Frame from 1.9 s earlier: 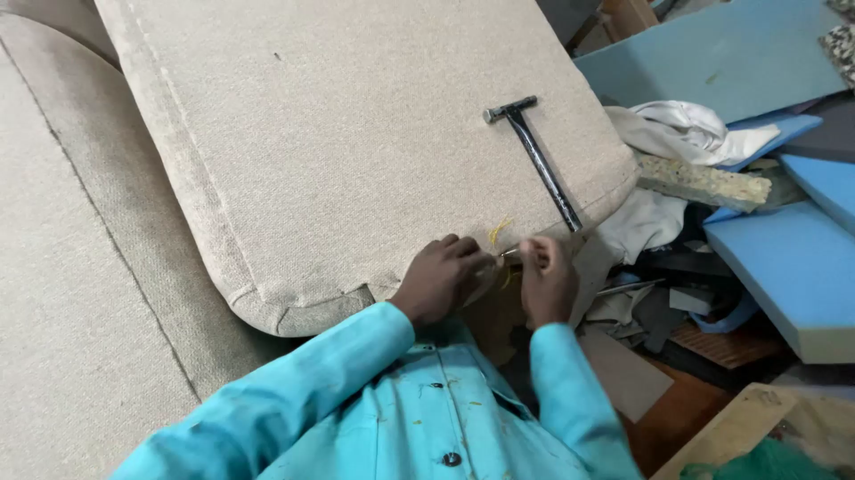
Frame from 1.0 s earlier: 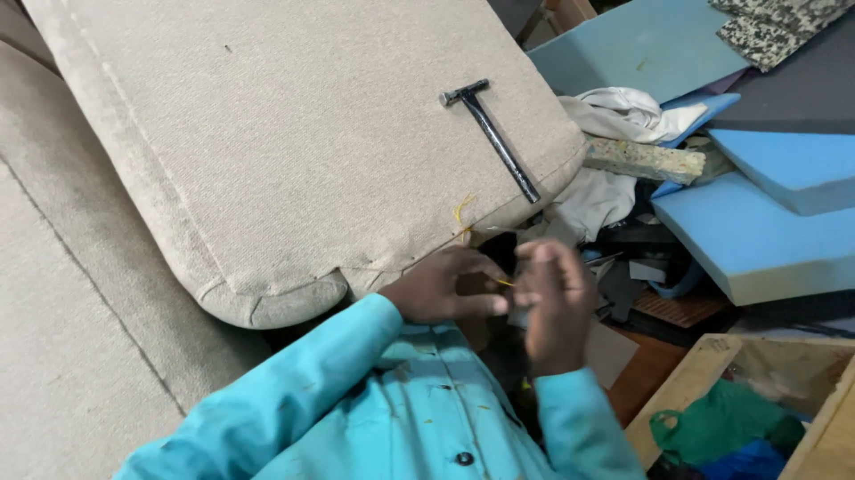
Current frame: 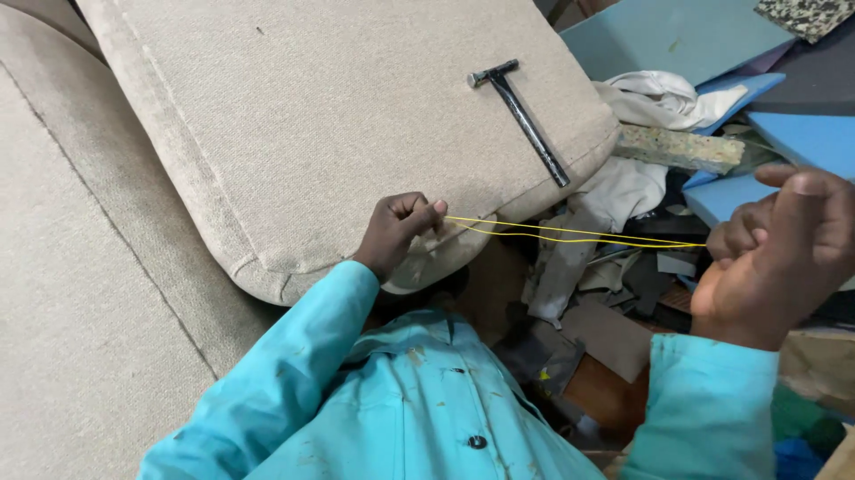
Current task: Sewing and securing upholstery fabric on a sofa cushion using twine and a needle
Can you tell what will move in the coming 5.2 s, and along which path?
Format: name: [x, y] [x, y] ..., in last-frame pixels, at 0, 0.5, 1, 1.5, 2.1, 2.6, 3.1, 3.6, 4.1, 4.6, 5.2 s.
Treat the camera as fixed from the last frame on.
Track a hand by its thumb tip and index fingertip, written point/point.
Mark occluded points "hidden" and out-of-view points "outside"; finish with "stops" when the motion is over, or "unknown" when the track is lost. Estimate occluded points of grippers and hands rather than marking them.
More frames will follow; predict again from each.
yellow twine: [568, 236] [528, 265] [480, 277] [486, 268] [489, 266] [494, 265] [494, 260] [496, 258] [496, 258] [493, 254] [503, 248]
left hand: [444, 205]/[425, 232] [440, 231]/[401, 240] [433, 230]/[408, 241] [437, 231]/[413, 239] [440, 232]/[416, 240] [440, 233]/[416, 241] [445, 241]/[425, 249] [448, 246]/[428, 255] [448, 249]/[429, 256] [449, 254]/[434, 259] [460, 248]/[469, 222]
right hand: [799, 182]/[761, 191] [648, 207]/[629, 207] [508, 222]/[504, 219] [511, 217]/[510, 211] [521, 211]/[518, 204] [521, 210]/[519, 205] [504, 208]/[504, 207] [500, 207]/[510, 206] [500, 207]/[510, 202] [493, 211]/[502, 208] [511, 213]/[512, 212]

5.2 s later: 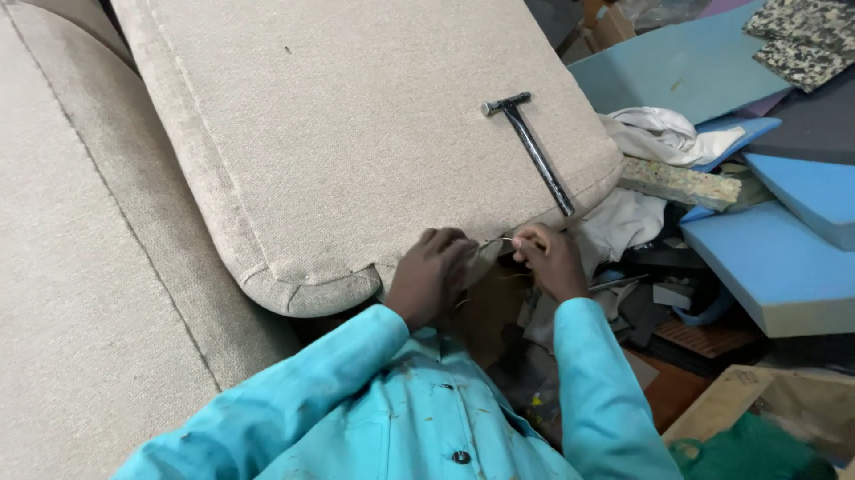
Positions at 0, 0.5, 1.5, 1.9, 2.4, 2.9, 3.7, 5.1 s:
curved metal needle: [502, 239] hidden hidden [509, 247] [509, 234] [502, 244] hidden [450, 253]
yellow twine: [505, 273] [501, 285] [494, 308] [469, 281] [482, 291] [502, 290] [511, 279] hidden
left hand: [465, 271]/[475, 247] [469, 265]/[465, 268] [465, 258]/[442, 261] [465, 307]/[447, 316] [462, 342]/[457, 328] [457, 294]/[463, 249] [465, 285]/[468, 261] [453, 261]/[451, 258]
right hand: [515, 239]/[516, 238] [472, 265]/[473, 254] [544, 295]/[546, 288] [499, 248]/[502, 245] [510, 234]/[515, 235] [505, 244]/[516, 243] [494, 250]/[492, 262] [453, 274]/[445, 266]

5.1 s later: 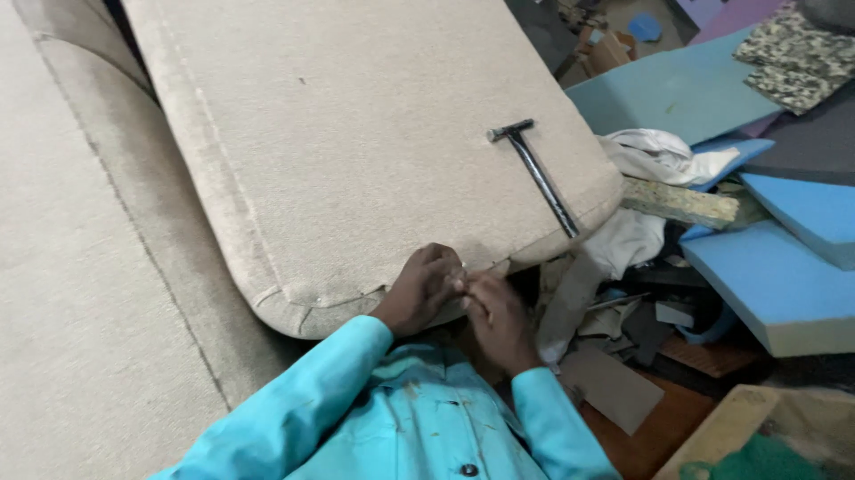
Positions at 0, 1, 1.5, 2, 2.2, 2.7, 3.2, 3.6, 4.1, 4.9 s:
curved metal needle: [461, 275] [536, 283] [534, 276] [532, 269] [531, 266] [498, 268] [496, 267] [495, 272] [473, 282] [457, 274]
yellow twine: hidden [507, 331] [633, 301] [644, 310] [503, 313] [490, 308] [495, 324] [491, 321] [490, 318] [477, 287]
left hand: [464, 283]/[462, 279] [462, 296]/[438, 300] [494, 296]/[482, 304] [480, 286]/[461, 301] [456, 301]/[434, 315] [447, 302]/[425, 307] [486, 346]/[475, 347] [455, 290]/[459, 284] [457, 304]/[457, 283] [470, 275]/[473, 276]
right hand: [464, 295]/[456, 287] [556, 284]/[554, 278] [832, 290]/[827, 311] outside/[821, 197] [563, 253]/[556, 255] [508, 270]/[505, 266] [498, 271]/[496, 272] [495, 270]/[499, 268] [480, 277]/[482, 274] [493, 295]/[479, 297]

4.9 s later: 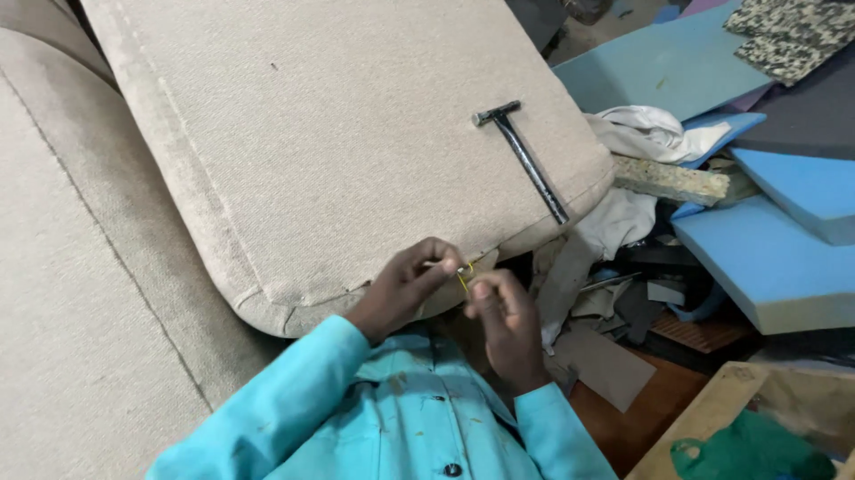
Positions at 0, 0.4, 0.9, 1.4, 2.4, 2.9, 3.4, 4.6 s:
curved metal needle: [444, 265] [550, 249] [547, 250] [545, 251] [488, 264] [479, 271] [471, 271] [419, 251]
yellow twine: [465, 277] [515, 299] [594, 292] [506, 315] [480, 309] [479, 306] [474, 334] [434, 267]
left hand: [457, 266]/[461, 267] [496, 304]/[481, 293] [483, 278]/[452, 289] [435, 289]/[404, 295] [436, 309]/[412, 312] [434, 304]/[410, 305] [472, 360]/[459, 353] [429, 257]/[427, 261]
right hand: [481, 285]/[468, 288] [578, 258]/[564, 258] [743, 252]/[731, 252] [563, 254]/[565, 248] [488, 270]/[487, 267] [478, 275]/[484, 270] [469, 277]/[472, 273] [439, 270]/[426, 273]

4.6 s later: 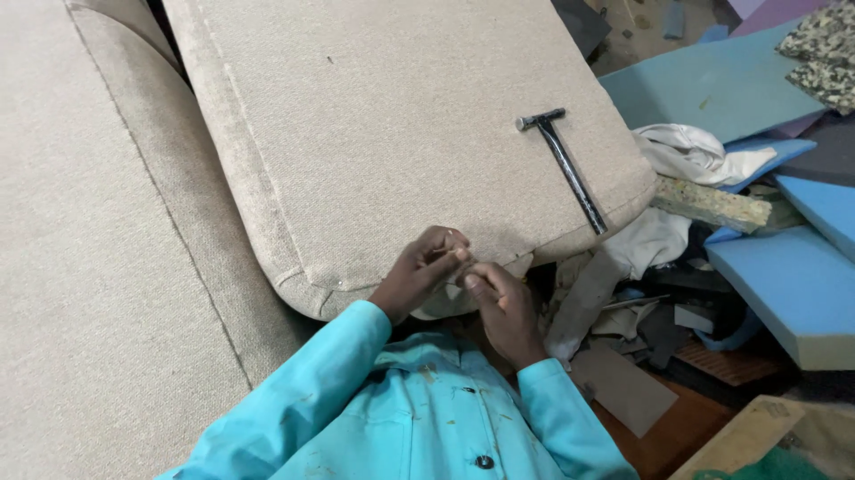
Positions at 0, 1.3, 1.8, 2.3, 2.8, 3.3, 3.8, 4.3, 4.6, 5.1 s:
curved metal needle: [457, 248] [654, 238] [521, 278] [507, 269] [504, 271] [498, 270] [491, 267] [492, 269] [485, 272] [496, 273]
yellow twine: [470, 265] [554, 301] [477, 291] [479, 291] [481, 291] [485, 293] [484, 290] [487, 291] [483, 293] [467, 300]
left hand: [467, 254]/[464, 259] [454, 290]/[428, 302] [457, 290]/[443, 301] [450, 286]/[453, 279] [456, 284]/[453, 281] [461, 283]/[451, 282] [460, 281]/[452, 280] [461, 280]/[453, 279] [460, 281]/[453, 279] [456, 304]/[447, 301]
right hand: [476, 268]/[462, 270] [671, 260]/[660, 251] [529, 280]/[523, 274] [521, 276]/[516, 272] [510, 275]/[506, 271] [502, 272]/[507, 270] [502, 265]/[507, 262] [499, 269]/[504, 264] [489, 277]/[490, 272] [510, 277]/[510, 276]

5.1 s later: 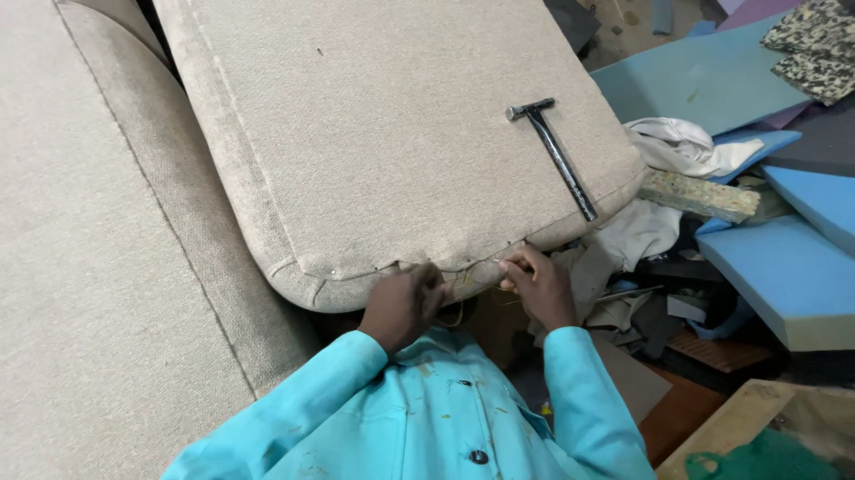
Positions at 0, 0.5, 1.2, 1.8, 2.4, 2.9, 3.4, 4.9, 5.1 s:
curved metal needle: [490, 260] [485, 258] [534, 270] [572, 279] [494, 258] [491, 261] [491, 264] [471, 266] [475, 265]
yellow twine: [461, 287] [476, 279] [523, 292] [511, 308] [483, 302] [487, 301] [485, 301] [477, 302] [488, 266]
left hand: [450, 289]/[442, 287] [460, 279]/[457, 278] [516, 319]/[503, 290] [466, 264]/[447, 274] [450, 301]/[427, 305] [444, 291]/[427, 292] [443, 289]/[428, 295] [454, 280]/[452, 275] [452, 276]/[445, 272]
right hand: [504, 264]/[504, 263] [486, 263]/[491, 250] [567, 239]/[554, 245] [585, 285]/[586, 285] [503, 263]/[499, 261] [504, 263]/[500, 261] [498, 264]/[506, 262] [478, 257]/[486, 266] [472, 270]/[480, 256]

